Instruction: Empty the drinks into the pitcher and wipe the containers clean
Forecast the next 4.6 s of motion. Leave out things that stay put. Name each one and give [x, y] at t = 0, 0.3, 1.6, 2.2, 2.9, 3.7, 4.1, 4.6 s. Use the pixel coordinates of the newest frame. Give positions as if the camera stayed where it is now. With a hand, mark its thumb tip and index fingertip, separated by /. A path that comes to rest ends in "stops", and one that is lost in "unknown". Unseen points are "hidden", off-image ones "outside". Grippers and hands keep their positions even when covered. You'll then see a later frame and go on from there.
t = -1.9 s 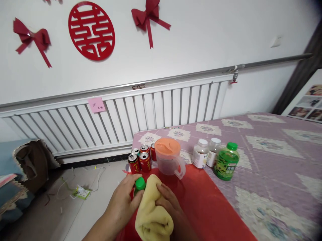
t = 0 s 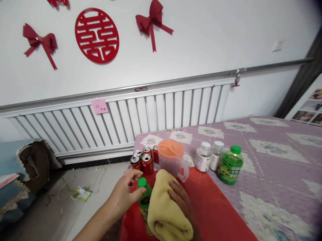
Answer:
green tea bottle with green cap: [145, 199] [141, 191] [144, 193] [145, 196] [146, 201] [142, 207] [140, 212] [141, 211]
folded yellow towel: [167, 209] [152, 207] [155, 214] [160, 214] [162, 224] outside outside outside
left hand: [141, 188]/[144, 176] [141, 187]/[145, 181] [142, 185]/[145, 177] [144, 192]/[151, 181] [143, 191]/[151, 179] [146, 197]/[144, 193] stops
right hand: [163, 211]/[168, 192] [157, 213]/[155, 202] [159, 214]/[155, 209] [162, 218]/[163, 200] [162, 239]/[162, 220] outside/[149, 232] outside/[165, 236] outside/[154, 234]

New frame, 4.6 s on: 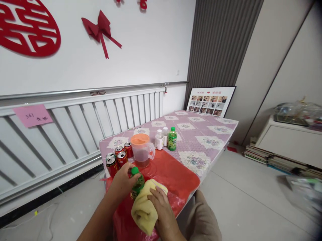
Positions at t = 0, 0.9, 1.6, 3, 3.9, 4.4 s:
green tea bottle with green cap: [137, 183] [135, 184] [133, 183] [124, 174] [127, 185] [124, 181]
folded yellow towel: [147, 206] [152, 204] [142, 207] [136, 185] [145, 187] [136, 193]
left hand: [137, 174]/[136, 172] [134, 175]/[135, 168] [130, 176]/[135, 166] [128, 171]/[127, 165] [126, 182]/[119, 166] [130, 185]/[123, 175]
right hand: [151, 208]/[147, 197] [155, 205]/[151, 195] [147, 209]/[142, 199] [140, 187]/[136, 176] [146, 187]/[145, 177] [137, 196]/[134, 185]

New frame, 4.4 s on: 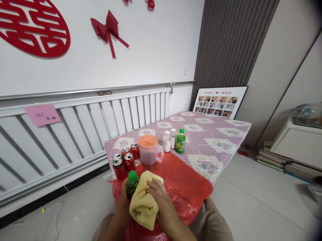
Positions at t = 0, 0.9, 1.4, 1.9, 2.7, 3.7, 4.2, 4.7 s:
green tea bottle with green cap: [132, 186] [133, 186] [135, 191] [133, 192] [135, 190] [136, 193] [133, 191] [134, 190]
folded yellow towel: [145, 199] [150, 188] [152, 201] [149, 185] [148, 204] [154, 208] [150, 196] [154, 192]
left hand: [138, 191]/[130, 179] [136, 175]/[138, 168] [134, 176]/[139, 170] [135, 177]/[139, 170] [138, 176]/[138, 170] [135, 181]/[139, 170] [136, 183]/[134, 174] [137, 188]/[130, 175]
right hand: [146, 203]/[143, 191] [154, 179]/[154, 168] [150, 189]/[149, 179] [149, 173]/[148, 169] [151, 190]/[153, 179] [155, 195]/[160, 181] [150, 185]/[150, 174] [153, 180]/[152, 171]

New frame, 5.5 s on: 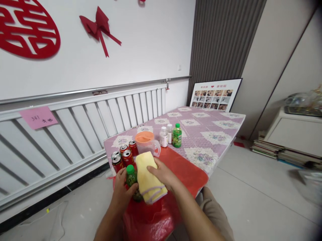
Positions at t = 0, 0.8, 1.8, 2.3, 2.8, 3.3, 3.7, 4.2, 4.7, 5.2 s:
folded yellow towel: [149, 177] [149, 179] [150, 178] [152, 192] [147, 176] [153, 191] [147, 176] [152, 193] [151, 196] [149, 191]
right hand: [147, 168]/[145, 161] [147, 169]/[145, 163] [147, 169]/[146, 162] [149, 183]/[146, 177] [144, 164]/[142, 160] [150, 182]/[145, 175] [144, 166]/[142, 161] [150, 183]/[145, 176] [148, 183]/[146, 176] [149, 180]/[148, 173]

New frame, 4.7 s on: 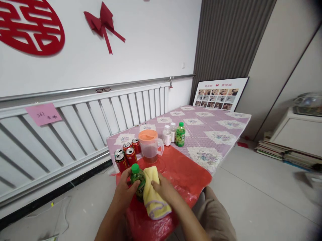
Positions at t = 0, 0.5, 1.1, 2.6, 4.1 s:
folded yellow towel: [154, 193] [153, 189] [155, 186] [156, 179] [159, 202]
right hand: [152, 181]/[150, 174] [153, 178]/[152, 171] [155, 174]/[155, 167] [155, 167]/[152, 162] [156, 188]/[153, 183]

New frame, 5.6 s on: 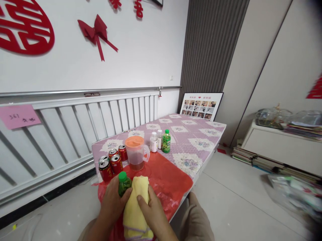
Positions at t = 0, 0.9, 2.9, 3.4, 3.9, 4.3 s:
folded yellow towel: [137, 208] [138, 208] [137, 195] [137, 198] [136, 203] [136, 203]
left hand: [129, 187]/[125, 177] [125, 192]/[121, 176] [121, 193]/[117, 178] [126, 188]/[116, 177] [123, 191]/[114, 180] [123, 191]/[109, 180]
right hand: [139, 196]/[140, 183] [139, 195]/[140, 183] [138, 187]/[134, 180] [137, 186]/[135, 178] [137, 190]/[136, 180] [136, 193]/[135, 184]

